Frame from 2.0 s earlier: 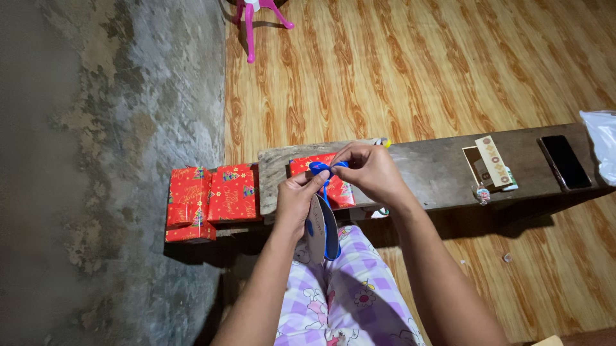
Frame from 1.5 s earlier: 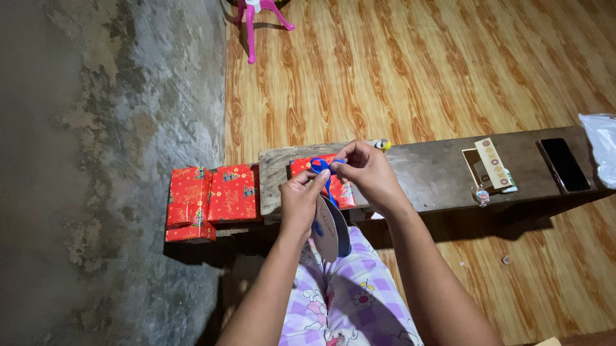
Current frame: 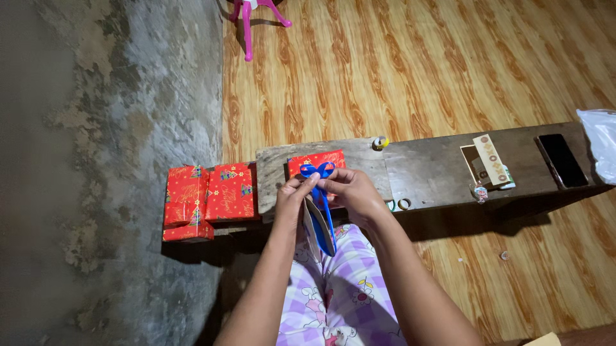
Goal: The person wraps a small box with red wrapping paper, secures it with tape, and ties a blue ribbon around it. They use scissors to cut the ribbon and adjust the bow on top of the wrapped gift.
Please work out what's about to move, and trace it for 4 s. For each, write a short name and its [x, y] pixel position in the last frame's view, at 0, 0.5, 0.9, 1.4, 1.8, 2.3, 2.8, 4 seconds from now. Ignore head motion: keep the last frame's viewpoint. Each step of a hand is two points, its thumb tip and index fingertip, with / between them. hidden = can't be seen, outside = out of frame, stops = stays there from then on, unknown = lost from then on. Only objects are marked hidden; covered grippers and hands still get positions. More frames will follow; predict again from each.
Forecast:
white ribbon spool: [319, 228] [312, 226] [300, 216] [309, 212] [309, 214] [310, 214] [310, 214] [317, 223]
blue ribbon: [318, 173] [313, 173] [298, 167] [303, 167] [305, 168] [305, 168] [306, 168] [319, 174]
left hand: [314, 176]/[317, 178] [310, 173]/[310, 184] [291, 161]/[295, 172] [297, 162]/[301, 166] [299, 162]/[304, 165] [300, 163]/[304, 164] [301, 164]/[305, 164] [316, 170]/[320, 170]
right hand: [322, 181]/[323, 184] [332, 180]/[333, 174] [322, 210]/[316, 219] [327, 214]/[326, 225] [331, 207]/[331, 219] [331, 206]/[331, 218] [331, 205]/[330, 216] [346, 168]/[342, 167]

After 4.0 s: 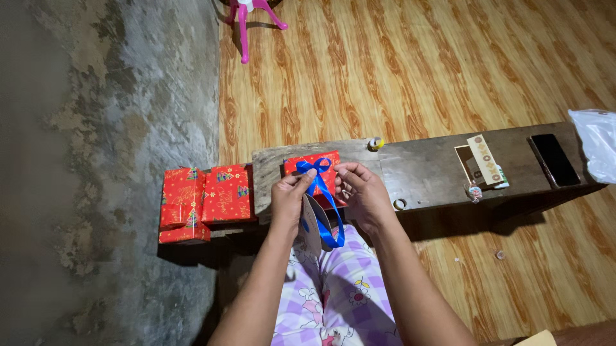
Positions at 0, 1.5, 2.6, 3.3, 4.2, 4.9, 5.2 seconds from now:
white ribbon spool: [314, 225] [311, 227] [312, 228] [293, 226] [285, 208] [312, 199] [312, 201]
blue ribbon: [316, 176] [316, 178] [316, 177] [325, 179] [339, 198] [362, 187] [361, 186]
left hand: [312, 172]/[316, 172] [309, 175]/[313, 173] [312, 175]/[315, 182] [282, 178]/[284, 175] [245, 172]/[258, 169] [305, 190]/[296, 171] [315, 197]/[303, 179]
right hand: [343, 170]/[338, 169] [331, 190]/[327, 187] [327, 188]/[323, 189] [361, 173]/[359, 172] [347, 186]/[347, 171] [339, 183]/[334, 191] [339, 182]/[330, 186]

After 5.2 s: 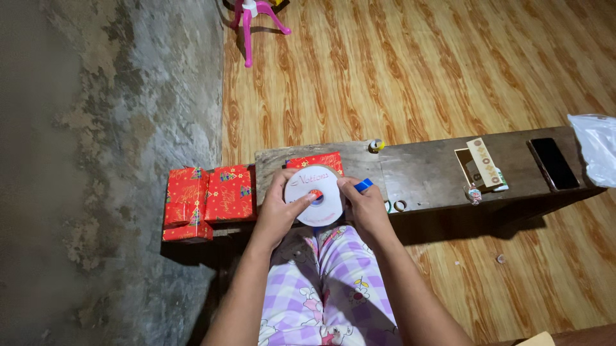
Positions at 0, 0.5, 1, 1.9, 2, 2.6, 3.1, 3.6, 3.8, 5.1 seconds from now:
white ribbon spool: [315, 196] [286, 210] [280, 222] [280, 201] [282, 212] [252, 207] [263, 183] [265, 175] stops
blue ribbon: [363, 185] [353, 181] [360, 178] [291, 250] [296, 249] [326, 176] [330, 168] [339, 154] [337, 149] [317, 151]
left hand: [317, 196]/[305, 178] [285, 210]/[283, 194] [275, 222]/[276, 207] [281, 202]/[277, 188] [284, 209]/[280, 195] [252, 210]/[246, 194] [265, 186]/[243, 171] [271, 175]/[255, 155] [294, 173]/[288, 154] [275, 155]/[275, 156]
right hand: [341, 182]/[332, 185] [397, 154]/[376, 163] [442, 144]/[419, 142] [321, 188]/[321, 171] [312, 200]/[300, 198] [364, 159]/[362, 166] [367, 160]/[365, 151] [371, 143]/[373, 139] [369, 138]/[368, 129] [354, 154]/[355, 157]

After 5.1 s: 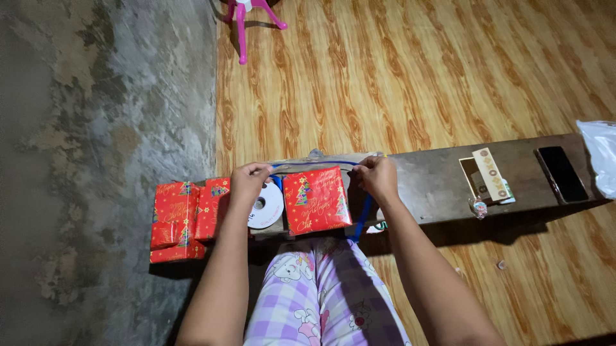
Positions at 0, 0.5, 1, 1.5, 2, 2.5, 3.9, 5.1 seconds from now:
blue ribbon: [316, 162] [311, 166] [312, 166] [285, 181] [290, 193] [290, 201] [292, 180] [355, 214]
red wrapped gift box: [317, 201] [317, 201] [316, 199] [325, 197] [338, 208] stops
left hand: [271, 167]/[271, 168] [271, 176]/[265, 175] [293, 187]/[282, 185] [281, 183]/[283, 176] [274, 184]/[277, 187] [287, 194]/[278, 200] [284, 171]/[277, 172] [314, 180]/[307, 180]
right hand: [354, 167]/[356, 169] [350, 175]/[355, 176] [336, 182]/[339, 185] [348, 189]/[348, 171] [356, 192]/[366, 182] [355, 190]/[363, 189] [373, 180]/[377, 186] [365, 199]/[364, 209]

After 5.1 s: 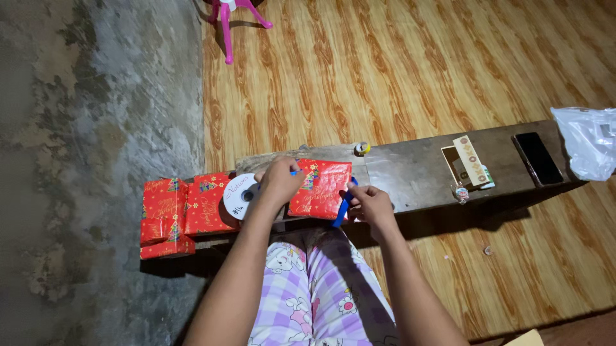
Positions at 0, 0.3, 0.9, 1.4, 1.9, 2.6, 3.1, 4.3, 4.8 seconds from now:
blue ribbon: [345, 204] [357, 204] [332, 195] [320, 186] [321, 187] [334, 187] [330, 182] [322, 174] [318, 175]
left hand: [304, 172]/[297, 172] [289, 174]/[282, 179] [307, 186]/[301, 188] [309, 172]/[314, 180] [313, 175]/[319, 172] [313, 174]/[316, 169] [322, 178]/[322, 176] [319, 169]/[317, 172] [316, 169]/[313, 171]
right hand: [353, 188]/[354, 199] [360, 188]/[361, 194] [339, 178]/[340, 178] [335, 174]/[328, 168] [336, 172]/[328, 167] [336, 163]/[337, 163] [327, 172]/[325, 167] [343, 181]/[341, 177] [376, 199]/[370, 194]

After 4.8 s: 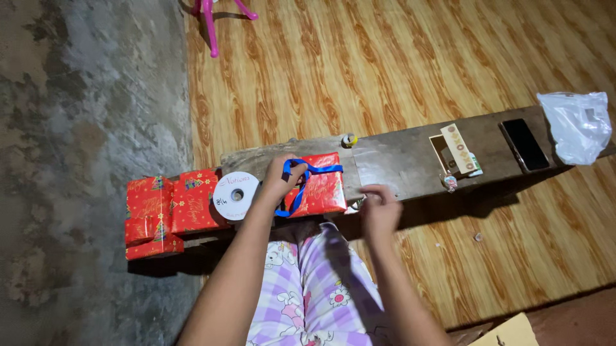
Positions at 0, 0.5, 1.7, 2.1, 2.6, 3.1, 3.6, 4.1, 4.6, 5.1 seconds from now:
blue ribbon: [308, 173] [309, 181] [313, 182] [300, 182] [314, 191] [309, 178] [308, 182] [307, 179] [307, 178] [304, 173]
green-handled scissors: [356, 205] hidden [346, 185] [336, 176] [343, 193] [347, 236] [345, 230] [337, 226] [330, 218] [321, 210]
left hand: [306, 166]/[303, 169] [308, 175]/[304, 176] [306, 187]/[309, 177] [297, 206]/[283, 172] [301, 204]/[301, 182] [300, 179]/[304, 175] [299, 181]/[307, 174] [299, 177]/[307, 171] [295, 176]/[304, 174] [295, 170]/[303, 168]
right hand: [367, 196]/[361, 191] [362, 205]/[367, 196] [339, 190]/[338, 181] [330, 179]/[329, 178] [341, 201]/[336, 198] [346, 249]/[340, 242] [341, 239]/[335, 230] [337, 237]/[333, 229] [332, 231]/[325, 225] [321, 225]/[316, 218]

